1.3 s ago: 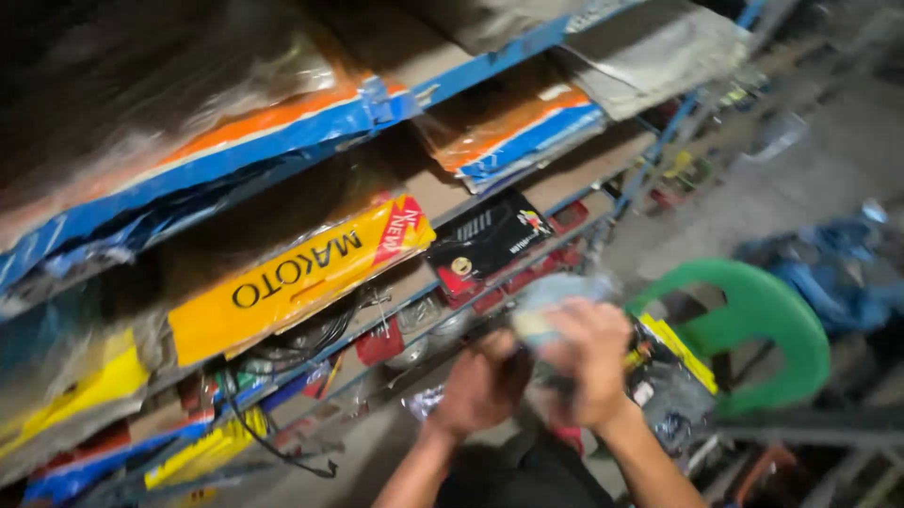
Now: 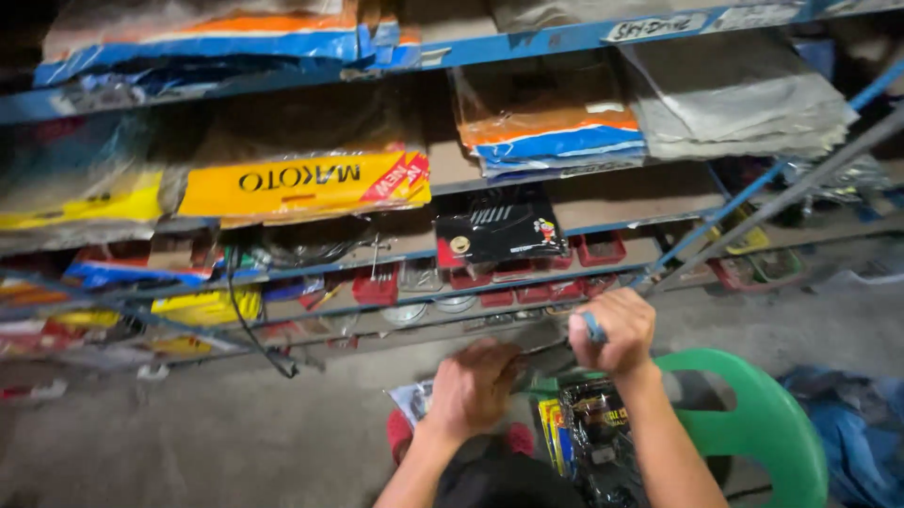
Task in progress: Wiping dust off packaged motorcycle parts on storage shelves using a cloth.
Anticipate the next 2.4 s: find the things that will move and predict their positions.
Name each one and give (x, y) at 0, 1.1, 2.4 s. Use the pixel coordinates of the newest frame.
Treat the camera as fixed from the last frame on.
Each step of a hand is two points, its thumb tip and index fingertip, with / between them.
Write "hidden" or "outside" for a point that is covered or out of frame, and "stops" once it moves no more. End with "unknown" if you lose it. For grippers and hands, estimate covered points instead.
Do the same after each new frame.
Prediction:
blue-grey cloth: (595, 327) (516, 272) (509, 249)
clear plastic packet with black part: (534, 360) (451, 284) (471, 326)
left hand: (512, 363)/(521, 348) (420, 312)/(433, 308) (452, 353)/(464, 334)
right hand: (578, 311)/(586, 328) (530, 281)/(525, 250) (512, 247)/(508, 233)

